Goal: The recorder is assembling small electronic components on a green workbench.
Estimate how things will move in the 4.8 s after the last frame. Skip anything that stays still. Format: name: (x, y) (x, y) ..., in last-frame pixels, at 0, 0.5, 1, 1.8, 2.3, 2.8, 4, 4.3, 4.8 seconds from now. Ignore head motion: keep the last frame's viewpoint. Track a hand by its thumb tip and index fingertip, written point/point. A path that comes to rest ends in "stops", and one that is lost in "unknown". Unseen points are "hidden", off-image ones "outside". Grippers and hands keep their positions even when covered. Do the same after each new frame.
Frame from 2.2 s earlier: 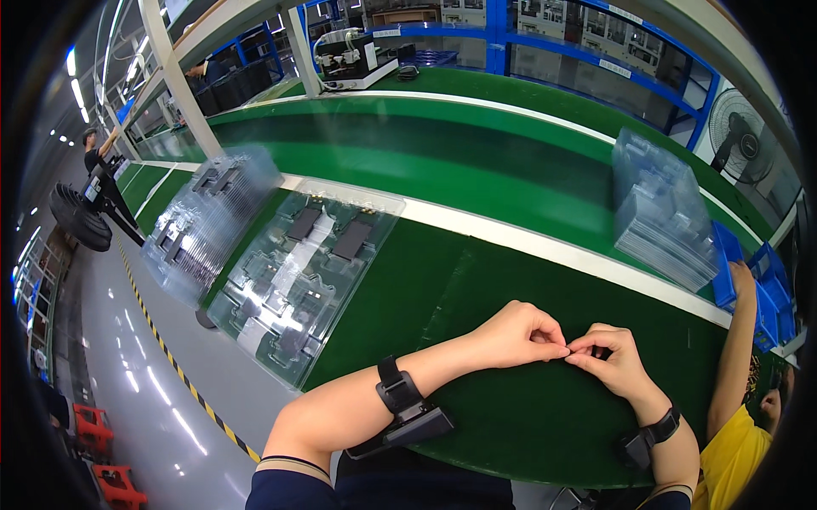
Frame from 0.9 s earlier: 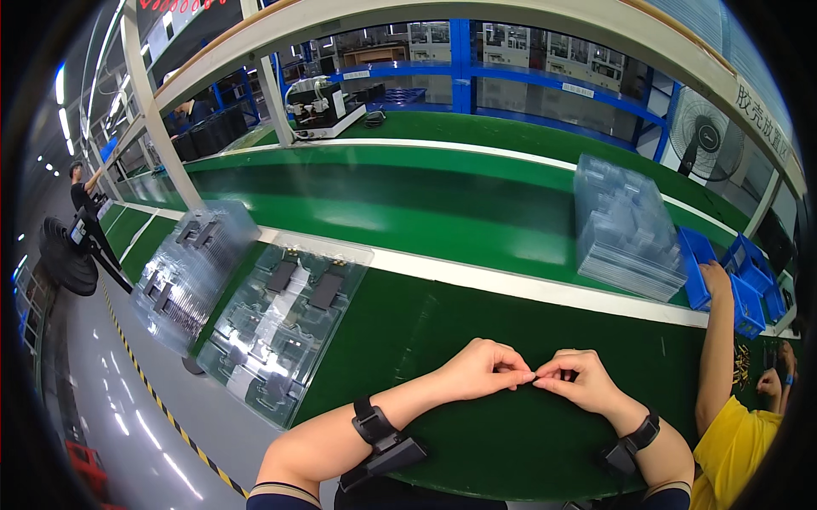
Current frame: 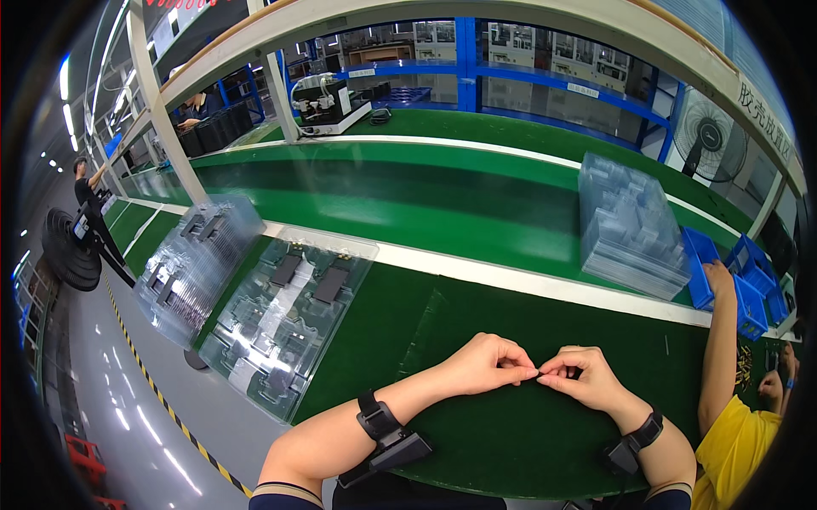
small black tape strip: (537, 375) (538, 375) (537, 375) (522, 381) (515, 375) stops
right hand: (543, 381)/(543, 373) (543, 382)/(544, 375) (542, 381)/(542, 375) (530, 388)/(528, 378) (529, 385)/(527, 378) stops

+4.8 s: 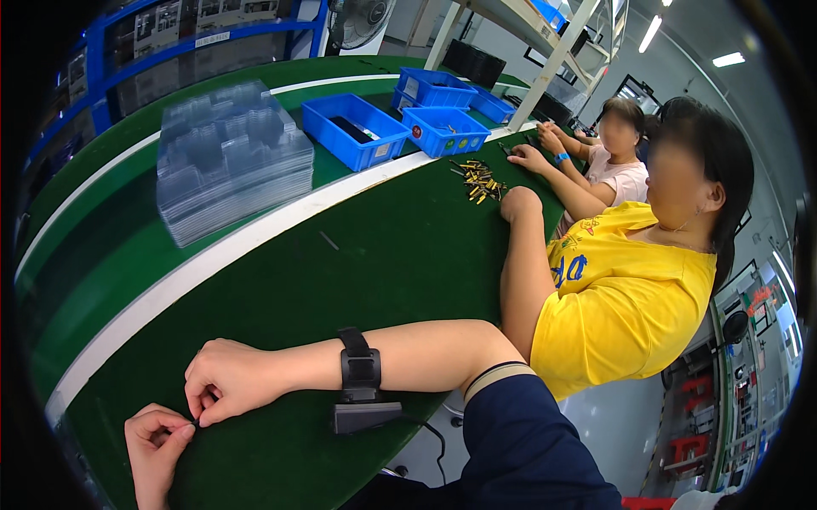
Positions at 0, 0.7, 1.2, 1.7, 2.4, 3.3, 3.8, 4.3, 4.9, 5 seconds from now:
black battery with flex cable: hidden hidden hidden hidden (256, 281) (271, 273) (183, 397) (214, 425) (206, 425) (201, 420)
left hand: (192, 431)/(187, 429) (191, 430)/(186, 430) (193, 431)/(187, 429) (193, 431)/(188, 429) (192, 419)/(188, 400) (198, 413)/(197, 400) (157, 396)/(162, 380) (205, 420)/(203, 407) (183, 408)/(190, 400) (173, 401)/(181, 394)
right hand: (211, 422)/(207, 415) (211, 422)/(205, 414) (211, 423)/(206, 414) (213, 424)/(208, 415) (213, 410)/(208, 403) (280, 289)/(282, 262) (185, 406)/(191, 398) (211, 408)/(212, 405) (197, 380)/(192, 374) (203, 364)/(197, 361)

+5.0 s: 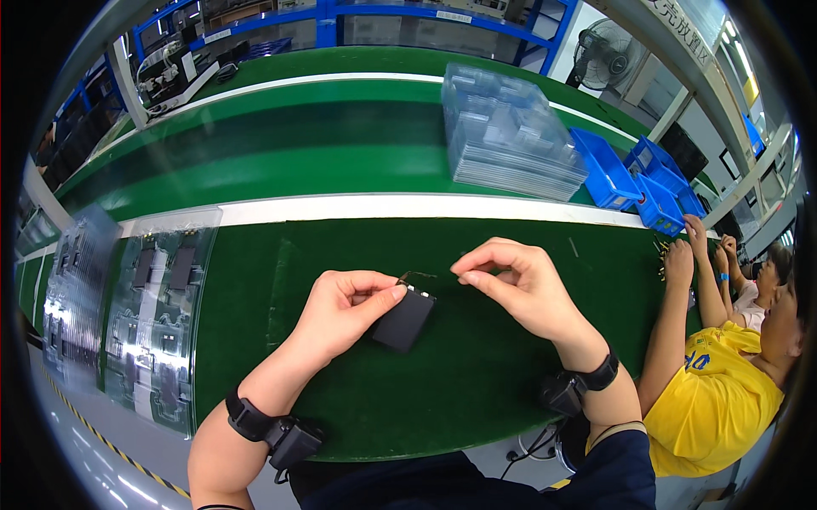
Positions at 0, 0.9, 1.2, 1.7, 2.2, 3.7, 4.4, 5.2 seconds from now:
black battery with flex cable: (402, 319) (414, 322) (415, 322) (418, 327) (415, 330) (394, 326) (392, 321) (411, 328)
left hand: (400, 289)/(404, 288) (409, 306)/(410, 295) (410, 308)/(411, 297) (411, 302)/(414, 297) (412, 308)/(411, 303) (403, 304)/(401, 301) (399, 299)/(397, 295) (414, 323)/(414, 309)
right hand: (469, 276)/(461, 271) (429, 297)/(428, 294) (429, 299)/(428, 296) (431, 296)/(428, 294) (428, 301)/(428, 303) (434, 311)/(424, 310) (430, 312)/(416, 300) (430, 300)/(424, 304)

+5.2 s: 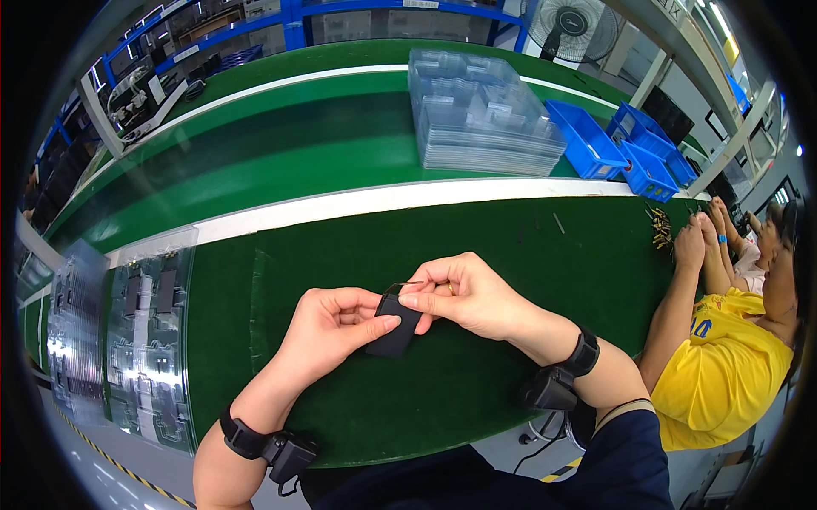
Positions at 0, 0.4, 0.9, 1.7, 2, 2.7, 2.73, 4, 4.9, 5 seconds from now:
black battery with flex cable: (392, 326) (383, 312) (376, 326) (371, 328) (397, 332) (394, 306) (396, 307) (394, 310) (389, 304) (387, 304)
left hand: (392, 322)/(392, 308) (380, 307)/(381, 294) (381, 300)/(384, 297) (375, 302)/(376, 298) (405, 304)/(405, 297) (399, 325)/(399, 312) (399, 326)/(399, 313) (390, 306)/(379, 268) (383, 305)/(379, 257) (386, 306)/(379, 258)
right hand: (407, 297)/(401, 301) (411, 303)/(406, 299) (403, 308)/(394, 306) (408, 315)/(394, 307) (417, 310)/(408, 282) (418, 279)/(414, 285) (417, 281)/(413, 285) (410, 286)/(405, 287) (411, 280)/(400, 278) (429, 258)/(406, 263)

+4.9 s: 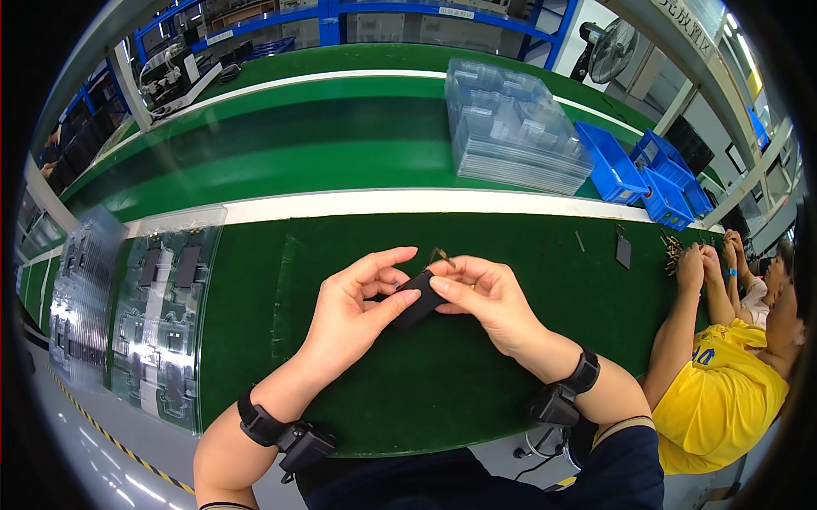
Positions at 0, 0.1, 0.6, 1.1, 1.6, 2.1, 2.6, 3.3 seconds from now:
black battery with flex cable: (417, 300) (416, 299) (423, 314) (422, 316) (418, 312) (409, 297) (427, 291) (143, 345)
left hand: (412, 300)/(412, 254) (414, 302)/(412, 255) (421, 312)/(423, 279) (422, 309)/(422, 285) (416, 299)/(417, 294) (404, 283)/(405, 280) (422, 301)/(416, 295) (137, 351)/(126, 343)
right hand: (442, 279)/(430, 276) (462, 259)/(438, 262) (450, 274)/(437, 269) (442, 291)/(435, 267) (438, 295)/(435, 268) (437, 306)/(426, 281) (451, 293)/(444, 258) (530, 266)/(544, 265)

